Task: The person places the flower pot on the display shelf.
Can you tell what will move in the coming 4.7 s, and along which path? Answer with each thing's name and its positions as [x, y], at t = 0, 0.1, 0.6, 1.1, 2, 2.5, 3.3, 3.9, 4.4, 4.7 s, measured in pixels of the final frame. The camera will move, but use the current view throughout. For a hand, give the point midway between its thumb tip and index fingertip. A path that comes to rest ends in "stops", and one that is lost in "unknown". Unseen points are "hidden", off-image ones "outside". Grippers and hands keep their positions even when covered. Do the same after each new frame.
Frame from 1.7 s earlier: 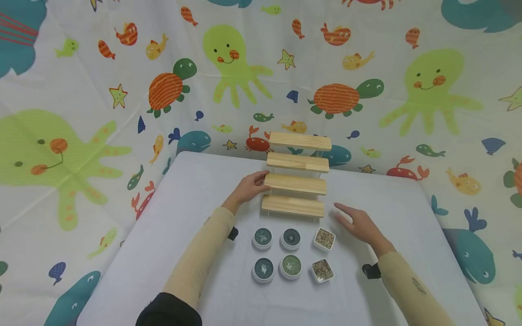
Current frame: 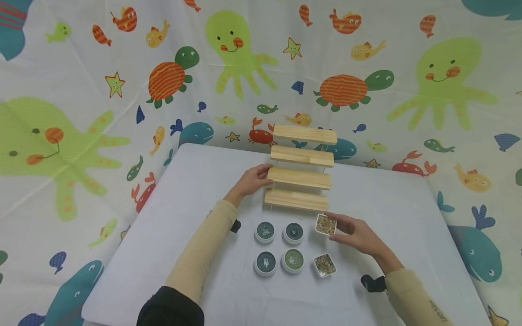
square white pot with pebbles: [326, 225] [325, 220] [315, 189] [307, 160] [303, 128] stops
right hand: [323, 227] [322, 222] [312, 189] [306, 161] [303, 126] [300, 125] [302, 124] [311, 143] [304, 174] [302, 191]

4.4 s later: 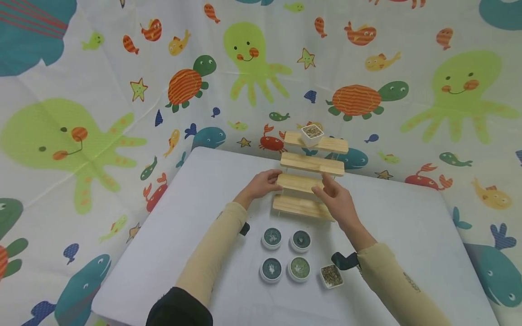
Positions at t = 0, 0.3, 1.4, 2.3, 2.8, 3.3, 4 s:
round white pot with dark green succulent: [300, 241] [300, 241] [300, 241] [299, 241] [299, 240] [299, 231] [314, 200]
right hand: [315, 180] [313, 197] [300, 232] [295, 241] [294, 239] [294, 230] [311, 198]

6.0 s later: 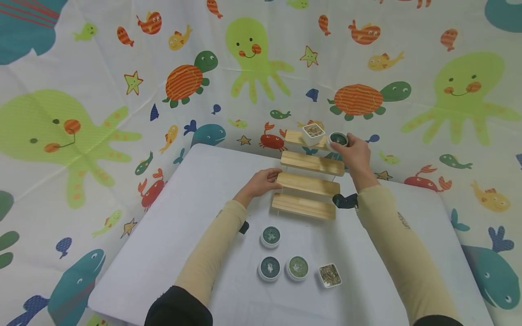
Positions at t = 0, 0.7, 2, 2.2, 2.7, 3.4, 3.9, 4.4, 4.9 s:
square white pot with pebbles: [329, 276] [329, 276] [329, 276] [329, 276] [329, 276] [329, 276] [329, 274] [330, 267] [334, 235]
right hand: [337, 137] [337, 135] [341, 191] [338, 210] [336, 245] [327, 275] [324, 275] [326, 267] [331, 235]

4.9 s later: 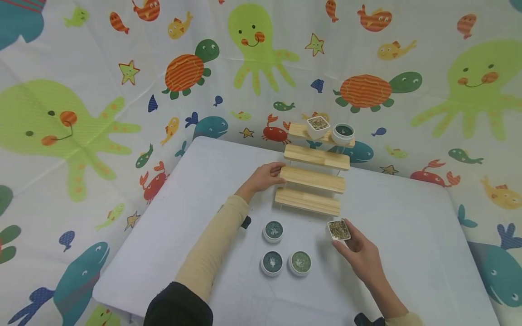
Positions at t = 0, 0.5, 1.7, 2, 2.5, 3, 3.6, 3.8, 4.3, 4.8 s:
square white pot with pebbles: [338, 231] [342, 201] [319, 160] [314, 155] [310, 152] stops
right hand: [336, 231] [339, 200] [315, 157] [311, 152] [306, 150] [304, 147] [308, 158] [313, 172] [313, 214] [304, 252]

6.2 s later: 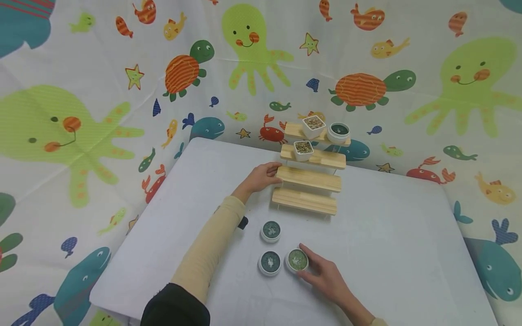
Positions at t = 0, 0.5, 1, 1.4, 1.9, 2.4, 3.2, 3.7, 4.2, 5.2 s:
round white pot with light green succulent: [297, 260] [309, 228] [334, 185] [336, 170] [335, 160] [330, 156] stops
right hand: [293, 260] [308, 225] [332, 184] [335, 168] [335, 157] [332, 154] [335, 158] [326, 175] [300, 199] [268, 227]

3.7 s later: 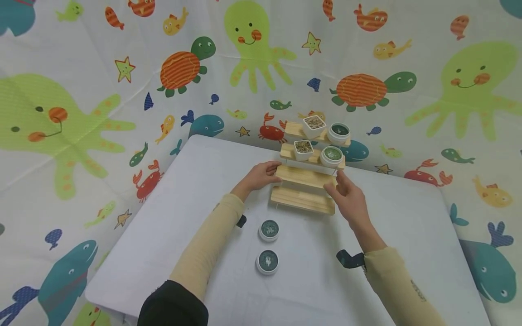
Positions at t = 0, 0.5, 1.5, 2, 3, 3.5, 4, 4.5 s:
round white pot with blue-green succulent: [268, 230] [268, 230] [268, 230] [269, 230] [271, 228] [277, 217] [288, 199] [298, 184]
right hand: [328, 177] [302, 201] [270, 229] [266, 231] [267, 228] [275, 217] [285, 199] [296, 184]

